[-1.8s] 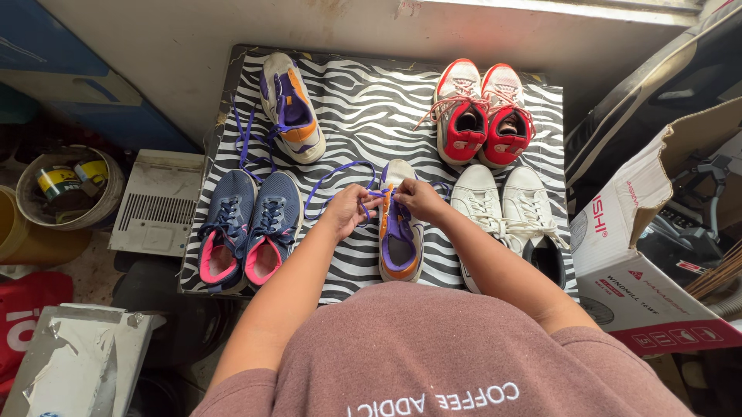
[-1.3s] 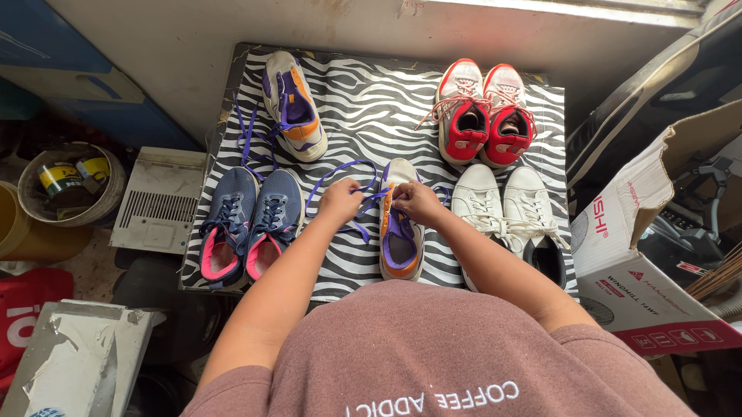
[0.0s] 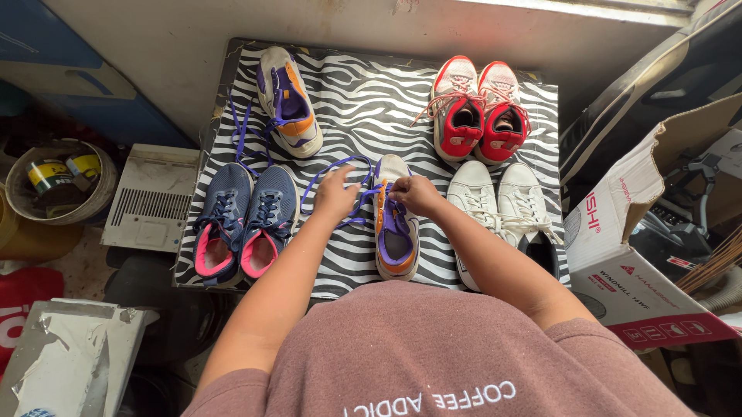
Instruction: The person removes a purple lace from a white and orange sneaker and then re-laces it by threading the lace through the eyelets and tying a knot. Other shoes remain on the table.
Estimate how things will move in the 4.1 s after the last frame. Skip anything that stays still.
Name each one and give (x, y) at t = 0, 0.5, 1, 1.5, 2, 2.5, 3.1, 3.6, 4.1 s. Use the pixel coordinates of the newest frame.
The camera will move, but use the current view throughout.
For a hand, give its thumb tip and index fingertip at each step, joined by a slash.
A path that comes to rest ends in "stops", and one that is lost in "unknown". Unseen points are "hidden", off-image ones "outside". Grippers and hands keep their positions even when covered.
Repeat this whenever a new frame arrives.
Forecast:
purple shoelace: (359, 195) (352, 177) (358, 183) (356, 182) (357, 190) (351, 184) (350, 186) (354, 198) (348, 180)
left hand: (357, 186)/(352, 174) (378, 191)/(375, 195) (335, 170)/(339, 176) (374, 189)/(371, 186) (350, 181)/(360, 181) (375, 194)/(370, 191) (370, 197)/(369, 202) (362, 200)/(356, 201) (369, 191)/(364, 189)
right hand: (391, 197)/(392, 194) (390, 197)/(393, 194) (394, 197)/(397, 193) (393, 187)/(393, 179) (397, 199)/(396, 194) (390, 194)/(392, 190) (379, 198)/(382, 185) (378, 205)/(375, 193) (379, 206)/(379, 188)

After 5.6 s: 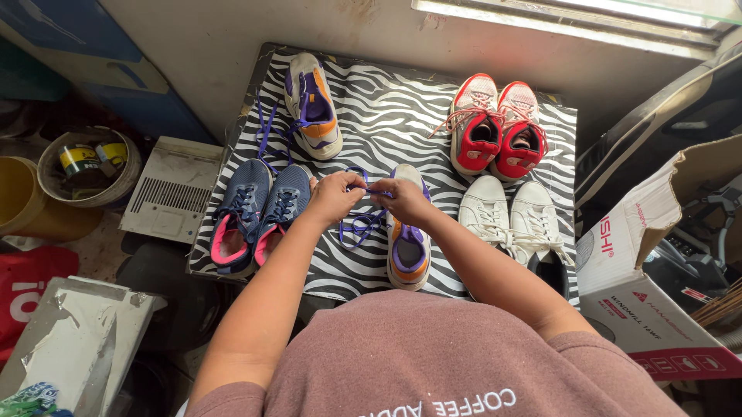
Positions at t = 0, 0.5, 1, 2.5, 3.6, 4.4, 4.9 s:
purple shoelace: (363, 213) (354, 185) (357, 184) (367, 212) (375, 214) (390, 216) (387, 211)
left hand: (362, 192)/(362, 190) (381, 188)/(383, 187) (385, 179)/(390, 182) (379, 176)/(379, 176) (378, 246)/(378, 247) (377, 214)/(380, 213) (376, 220)/(382, 211)
right hand: (372, 199)/(371, 190) (382, 186)/(378, 185) (387, 189)/(386, 189) (394, 193)/(395, 166) (384, 247)/(392, 250) (392, 207)/(387, 219) (387, 219)/(380, 230)

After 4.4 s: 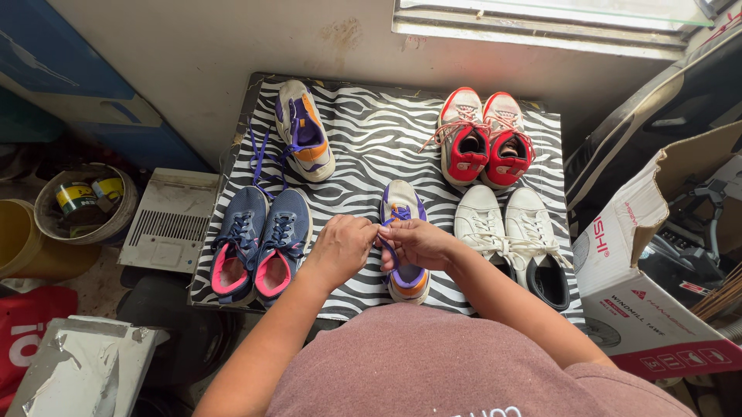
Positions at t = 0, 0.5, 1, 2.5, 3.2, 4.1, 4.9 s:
purple shoelace: (384, 241) (380, 237) (372, 234) (366, 239) (370, 239) (370, 250) (349, 241)
left hand: (370, 241)/(373, 239) (370, 247)/(375, 237) (365, 226)/(369, 217) (350, 238)/(358, 212) (394, 215)/(400, 212) (396, 211)/(395, 213) (401, 226)/(399, 225)
right hand: (385, 231)/(381, 244) (381, 244)/(375, 255) (383, 241)/(388, 245) (405, 231)/(405, 230) (403, 216)/(404, 207) (405, 230)/(415, 220) (415, 222)/(412, 224)

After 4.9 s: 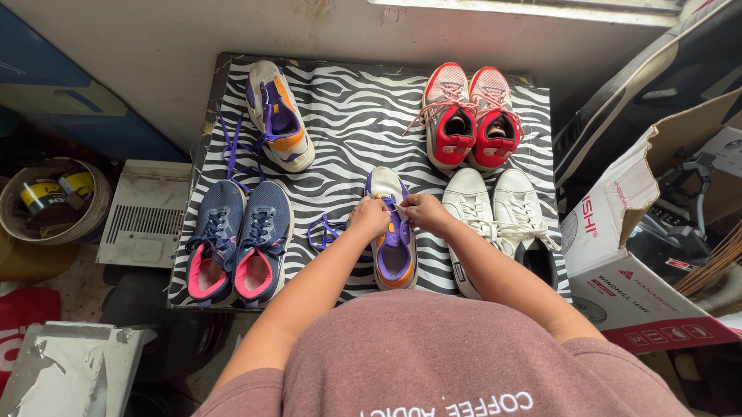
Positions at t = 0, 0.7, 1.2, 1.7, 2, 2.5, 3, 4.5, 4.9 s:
purple shoelace: (335, 232) (337, 227) (336, 226) (396, 203) (340, 228) (369, 212) (361, 220) (365, 221) (367, 218)
left hand: (388, 213)/(386, 212) (391, 206)/(388, 206) (392, 207)/(389, 206) (393, 207)/(388, 207) (400, 222)/(393, 211) (409, 249)/(403, 231) stops
right hand: (402, 209)/(399, 211) (399, 202)/(397, 202) (407, 203)/(412, 204) (434, 199)/(434, 189) (402, 211)/(398, 201) (442, 182)/(440, 189) (400, 214)/(405, 209) (403, 213)/(415, 198) (419, 207)/(419, 203)

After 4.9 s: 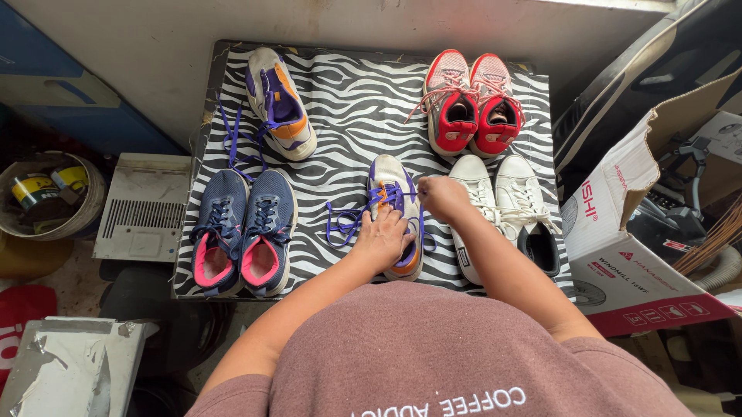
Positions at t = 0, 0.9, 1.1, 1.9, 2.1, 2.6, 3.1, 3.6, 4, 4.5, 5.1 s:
purple shoelace: (369, 208) (392, 199) (389, 197) (389, 197) (390, 198) (392, 195) (402, 197) (400, 172) (410, 159) (418, 199) (422, 213)
left hand: (413, 236)/(404, 223) (387, 201)/(378, 195) (379, 195)/(369, 198) (371, 196)/(371, 199) (370, 196)/(371, 199) (381, 198)/(374, 190) (403, 187)/(400, 186) (369, 188)/(365, 192) (364, 187)/(361, 194) (408, 200)/(416, 186) (422, 183)/(426, 187)
right hand: (420, 197)/(421, 193) (398, 202)/(400, 195) (395, 200)/(400, 196) (412, 189)/(409, 197) (413, 189)/(410, 194) (405, 198)/(399, 187) (407, 179)/(396, 164) (476, 137)/(460, 112) (532, 124)/(529, 90) (456, 140)/(461, 156) (439, 175)/(454, 184)

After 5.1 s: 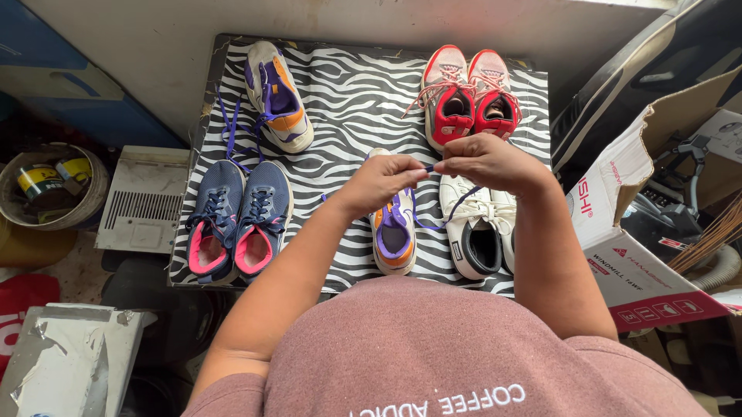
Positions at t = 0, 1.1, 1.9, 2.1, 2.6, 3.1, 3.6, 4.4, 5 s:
white, orange and purple sneaker: (392, 218) (392, 218) (391, 212) (391, 211) (381, 210) stops
purple shoelace: (421, 205) (414, 205) (383, 193) (380, 191) (374, 190) (372, 194) (370, 195) (373, 196) (364, 198)
left hand: (421, 175)/(425, 180) (418, 179)/(424, 186) (388, 225)/(390, 206) (385, 225)/(386, 211) (370, 215)/(370, 207) (349, 205)/(359, 191) (351, 210)/(363, 196) (365, 197)/(367, 202) (350, 191)/(350, 193)
right hand: (439, 167)/(453, 177) (419, 183)/(413, 175) (396, 179)/(397, 180) (391, 188)/(393, 189) (385, 192)/(386, 193) (377, 192)/(378, 193) (375, 197)/(375, 196) stops

